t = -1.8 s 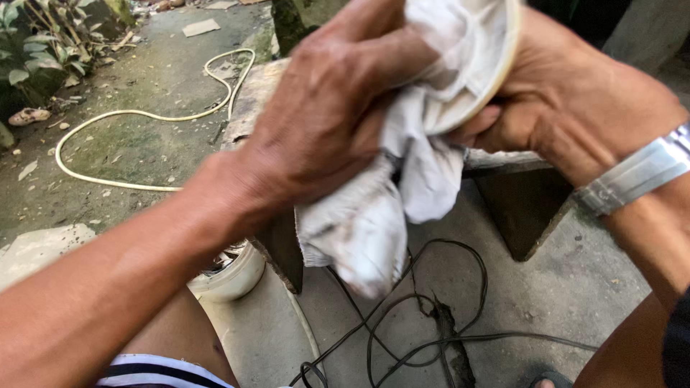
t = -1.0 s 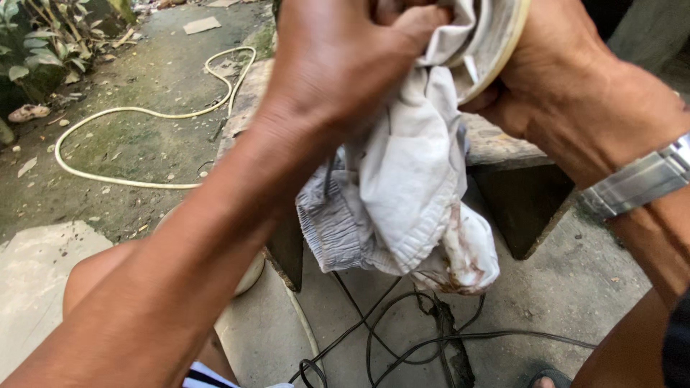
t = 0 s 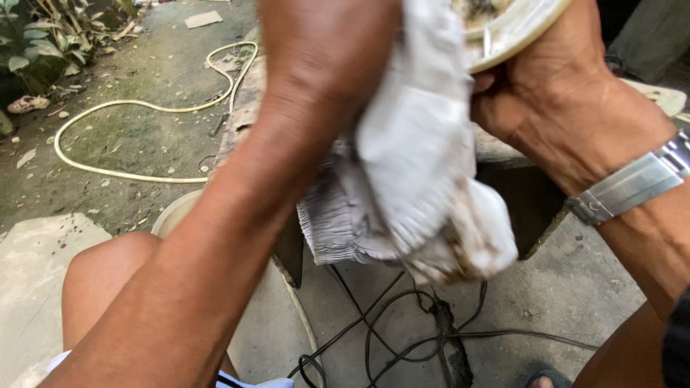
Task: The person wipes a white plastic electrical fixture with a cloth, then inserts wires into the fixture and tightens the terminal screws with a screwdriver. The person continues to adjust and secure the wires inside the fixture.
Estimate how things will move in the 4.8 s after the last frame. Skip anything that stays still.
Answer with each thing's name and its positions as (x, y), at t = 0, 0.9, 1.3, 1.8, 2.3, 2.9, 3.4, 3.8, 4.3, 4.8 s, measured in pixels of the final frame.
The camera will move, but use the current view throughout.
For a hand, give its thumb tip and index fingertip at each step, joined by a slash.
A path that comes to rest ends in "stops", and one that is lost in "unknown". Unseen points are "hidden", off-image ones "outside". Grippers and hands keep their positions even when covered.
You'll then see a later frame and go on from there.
white round plastic lamp fixture: (507, 22) (512, 19) (508, 26) (503, 12) (496, 11) outside (515, 5) outside outside (286, 133)
stained white cloth: (408, 162) (436, 170) (428, 186) (434, 193) (439, 182) (397, 60) outside outside outside (38, 205)
left hand: outside (401, 15)/(419, 38) (437, 10)/(448, 17) (460, 32)/(460, 51) (449, 20)/(448, 17) unknown
right hand: outside outside/(475, 1) outside outside outside/(431, 13) outside outside/(479, 3) outside outside (262, 101)/(251, 122)

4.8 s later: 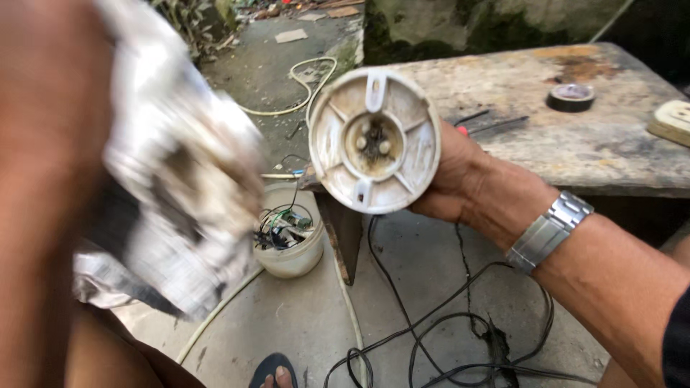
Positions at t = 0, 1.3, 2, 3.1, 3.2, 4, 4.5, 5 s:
white round plastic lamp fixture: (374, 140) (374, 295) (465, 314) (497, 338) (502, 338) (492, 315) (451, 291) (438, 289)
stained white cloth: (178, 178) (285, 346) (332, 322) stops
black electrical cord: (442, 307) (442, 307) (442, 307) (450, 354) (443, 354) (462, 336) (457, 346) (461, 363)
left hand: (146, 47)/(160, 56) (257, 278)/(253, 271) (364, 310)/(359, 318) (360, 334)/(358, 339) (342, 332)/(338, 333) (372, 273)/(381, 272) (377, 257)/(388, 251) (388, 266)/(396, 282)
right hand: (359, 110)/(344, 128) (366, 266)/(364, 295) (475, 292)/(462, 315) (511, 324)/(494, 320) (513, 322)/(494, 326) (499, 297)/(477, 310) (450, 263)/(425, 269) (440, 266)/(419, 279)

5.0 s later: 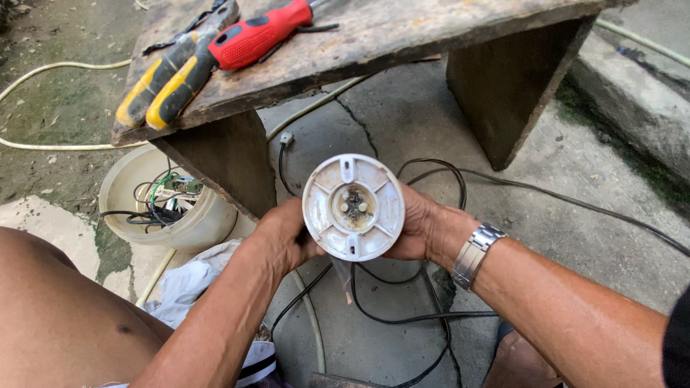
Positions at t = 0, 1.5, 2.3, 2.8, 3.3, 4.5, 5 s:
white round plastic lamp fixture: (354, 207) hidden outside outside outside outside outside
black electrical cord: (356, 286) (355, 179) (361, 154) (359, 149) (349, 145) (356, 155) (364, 161)
left hand: (317, 200)/(331, 213) outside outside outside outside outside outside

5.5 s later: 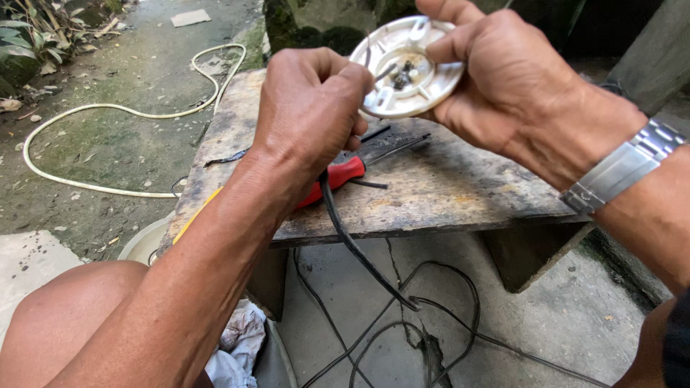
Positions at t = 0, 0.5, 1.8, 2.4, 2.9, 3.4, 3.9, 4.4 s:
white round plastic lamp fixture: (406, 68) (400, 51) (418, 48) (433, 44) (427, 40) (421, 46) (415, 52) (410, 52)
black electrical cord: (399, 296) (398, 276) (395, 278) (407, 268) (401, 279) (400, 280) (404, 281) (423, 283)
left hand: (359, 80)/(366, 89) (337, 60)/(347, 61) (341, 41)/(351, 44) (327, 25)/(344, 25) (343, 34)/(360, 41) (348, 36)/(360, 51) (359, 49)/(363, 60) (380, 70)/(377, 83)
right hand: (428, 52)/outside (423, 56)/outside (429, 41)/(436, 8) (439, 14)/(440, 4) outside unknown

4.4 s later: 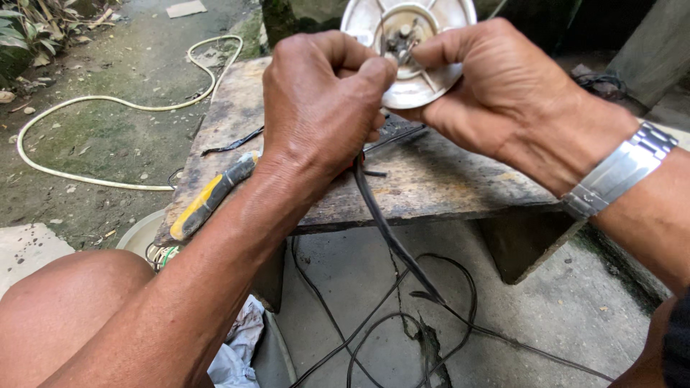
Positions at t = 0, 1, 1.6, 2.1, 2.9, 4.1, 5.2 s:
white round plastic lamp fixture: (409, 41) (402, 45) (399, 45) (396, 47) (396, 47) (394, 41) (394, 39)
left hand: (378, 60)/(375, 74) (364, 61)/(367, 67) (372, 70)/(372, 88) (372, 70)/(370, 88) (371, 70)/(370, 90) (367, 68)/(370, 83) (371, 63)/(369, 70)
right hand: (409, 54)/(399, 26) (408, 45)/(377, 26) (406, 59)/(391, 57) (399, 65)/(381, 47) (402, 65)/(385, 48) (397, 69)/(389, 29) (396, 63)/(393, 26)

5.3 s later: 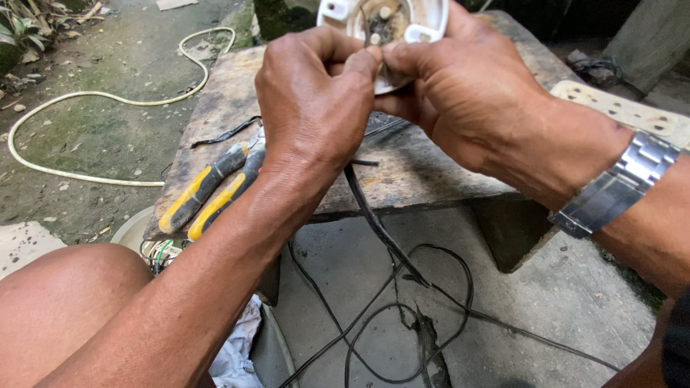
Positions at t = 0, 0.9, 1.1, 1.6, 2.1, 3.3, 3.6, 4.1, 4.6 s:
white round plastic lamp fixture: (385, 26) (394, 32) (392, 37) (398, 46) (390, 44) (388, 67) (384, 88) (381, 79) (373, 73)
black electrical cord: (413, 272) (414, 272) (407, 277) (406, 280) (416, 278) (457, 293) (467, 286) (458, 285) (455, 284)
left hand: (364, 54)/(362, 60) (374, 57)/(365, 55) (369, 57)/(354, 30) (372, 62)/(381, 38) (360, 67)/(384, 48) (373, 86)/(379, 75) (371, 87)/(373, 83) (369, 84)/(372, 84) (358, 74)/(358, 61)
right hand: (385, 49)/(382, 13) (390, 51)/(386, 16) (389, 55)/(384, 19) (380, 81)/(379, 41) (379, 85)/(374, 48) (382, 95)/(374, 75) (378, 93)/(375, 90) (382, 94)/(383, 95) (380, 91)/(371, 70)

